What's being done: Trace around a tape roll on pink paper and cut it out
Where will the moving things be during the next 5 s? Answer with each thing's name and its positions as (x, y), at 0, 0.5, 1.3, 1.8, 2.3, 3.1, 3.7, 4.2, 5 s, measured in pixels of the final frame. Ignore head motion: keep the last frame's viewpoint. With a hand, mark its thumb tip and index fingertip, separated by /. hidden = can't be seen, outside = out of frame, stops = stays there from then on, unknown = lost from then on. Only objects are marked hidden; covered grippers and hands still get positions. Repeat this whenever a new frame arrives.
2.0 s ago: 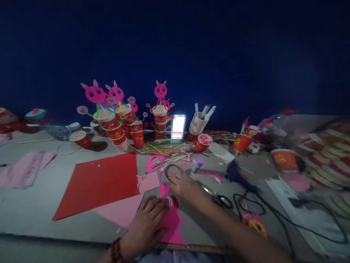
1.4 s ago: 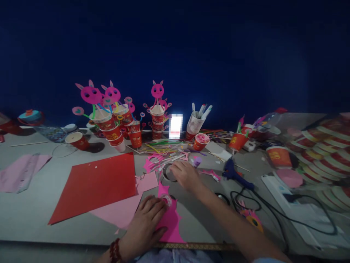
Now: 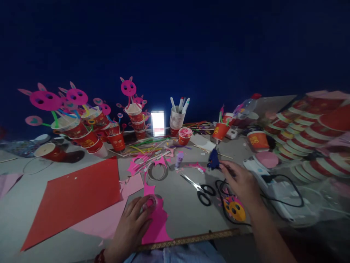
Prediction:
black and silver pen: hidden hidden hidden hidden hidden hidden hidden (185, 103) (156, 171)
left hand: (148, 215)/(155, 204) (146, 211)/(155, 205) (146, 213)/(156, 204) (143, 215)/(155, 206) (146, 216)/(153, 207) (148, 218)/(154, 208) (128, 179)/(129, 172) (135, 188)/(139, 182) (143, 193)/(146, 177)
right hand: (224, 166)/(220, 162) (165, 229)/(159, 220) (168, 224)/(161, 217) (165, 189)/(161, 187) (145, 190)/(143, 188) (189, 180)/(186, 176) (186, 164)/(183, 153) (185, 97)/(188, 92) (167, 156)/(168, 150)

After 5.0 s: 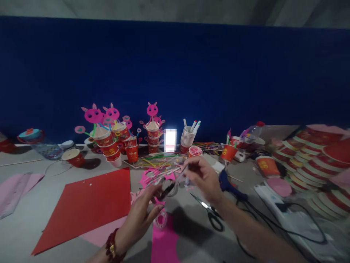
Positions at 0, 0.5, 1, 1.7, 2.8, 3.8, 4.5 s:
black and silver pen: (174, 183) (186, 220) (188, 208) (174, 199) (185, 229) (184, 218) (175, 224)
left hand: (160, 204)/(162, 189) (174, 236)/(169, 239) (158, 234)/(162, 230) (161, 239)/(164, 227) (158, 236)/(166, 227) stops
right hand: (186, 169)/(186, 164) (171, 223)/(175, 234) (180, 205)/(183, 210) (169, 204)/(168, 205) (178, 228)/(176, 230) (177, 221)/(175, 224) (167, 224)/(159, 214)

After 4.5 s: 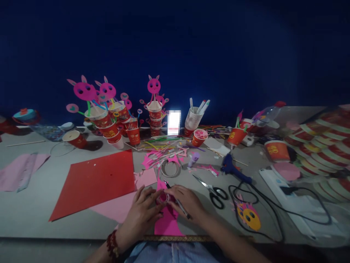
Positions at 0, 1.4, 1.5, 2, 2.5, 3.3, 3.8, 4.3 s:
black and silver pen: (178, 202) (158, 174) (157, 175) (155, 177) (171, 177) (179, 206) (180, 206) (180, 227)
left hand: (160, 209)/(167, 202) (165, 216)/(166, 216) (164, 216)/(166, 217) (166, 216)/(166, 216) (165, 215)/(166, 216) (162, 213)/(166, 212) (156, 207)/(166, 207) (156, 211)/(166, 208)
right hand: (170, 201)/(162, 192) (157, 180)/(157, 182) (156, 181)/(156, 184) (155, 182)/(157, 186) (168, 179)/(168, 182) (174, 201)/(163, 196) (174, 199)/(165, 195) (173, 223)/(166, 220)

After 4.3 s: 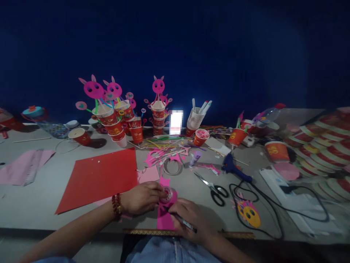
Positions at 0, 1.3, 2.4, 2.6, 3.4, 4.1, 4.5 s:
small tape roll: (166, 194) (165, 194) (165, 194) (165, 196) (162, 200) (164, 195) (164, 194)
black and silver pen: (183, 221) (179, 204) (175, 184) (160, 177) (148, 189) (156, 173) (180, 170)
left hand: (159, 205)/(169, 203) (159, 206)/(167, 206) (168, 218)/(166, 218) (167, 222)/(165, 221) (164, 224)/(164, 224) (163, 224)/(163, 225) (162, 215)/(163, 219)
right hand: (176, 217)/(169, 214) (174, 199)/(166, 191) (168, 186)/(163, 184) (158, 187)/(155, 190) (151, 196)/(153, 197) (156, 180)/(158, 183) (173, 173)/(173, 175)

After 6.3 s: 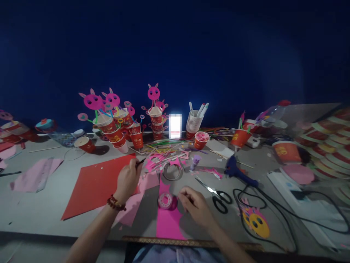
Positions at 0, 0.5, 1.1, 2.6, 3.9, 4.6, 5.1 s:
small tape roll: (165, 200) (163, 197) (138, 166) stops
bright pink paper piece: (168, 218) (168, 218) (167, 213) (167, 194) (164, 210) (165, 200) (167, 202)
black and silver pen: (138, 164) (138, 174) stops
black-handled scissors: (215, 194) (215, 194) (215, 194) (217, 195) (194, 197) (195, 196) (187, 197)
left hand: (142, 165)/(140, 164) (165, 207)/(166, 194) (140, 167)/(136, 160) (166, 193)/(169, 190) (166, 207)/(168, 202) (165, 198)/(168, 191) (168, 198)/(170, 187)
right hand: (178, 193)/(181, 204) (175, 214)/(174, 215) (177, 215)/(174, 215) (224, 201)/(225, 198) (192, 206)/(200, 202) (192, 200)/(199, 205) (184, 198)/(190, 203)

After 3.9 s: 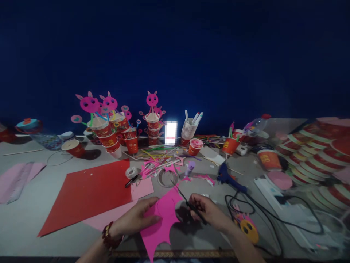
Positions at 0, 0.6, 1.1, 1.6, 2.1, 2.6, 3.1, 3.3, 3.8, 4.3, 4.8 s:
bright pink paper piece: (161, 220) (162, 209) (163, 211) (164, 204) (166, 204) (163, 199) (161, 194) (158, 190) (156, 189) (156, 188) (150, 214)
black-handled scissors: (189, 205) (191, 204) (182, 204) (184, 206) (182, 211) (184, 216) (186, 209) (182, 216) (179, 215) (184, 209) (196, 206)
left hand: (162, 216)/(165, 210) (162, 207)/(164, 198) (164, 207)/(166, 194) (161, 199)/(162, 189) (163, 202)/(164, 191) (162, 197)/(159, 186) (158, 194)/(154, 183) (155, 191)/(150, 181) (155, 191)/(150, 181) (155, 191)/(151, 181) (149, 212)/(154, 199)
right hand: (188, 214)/(195, 210) (189, 208)/(195, 213) (180, 206)/(186, 211) (185, 211)/(185, 213) (180, 213)/(187, 219) (182, 221)/(187, 225) (185, 216)/(187, 218) (186, 224)/(182, 219) (177, 220)/(180, 223) (181, 212)/(188, 219) (197, 212)/(203, 214)

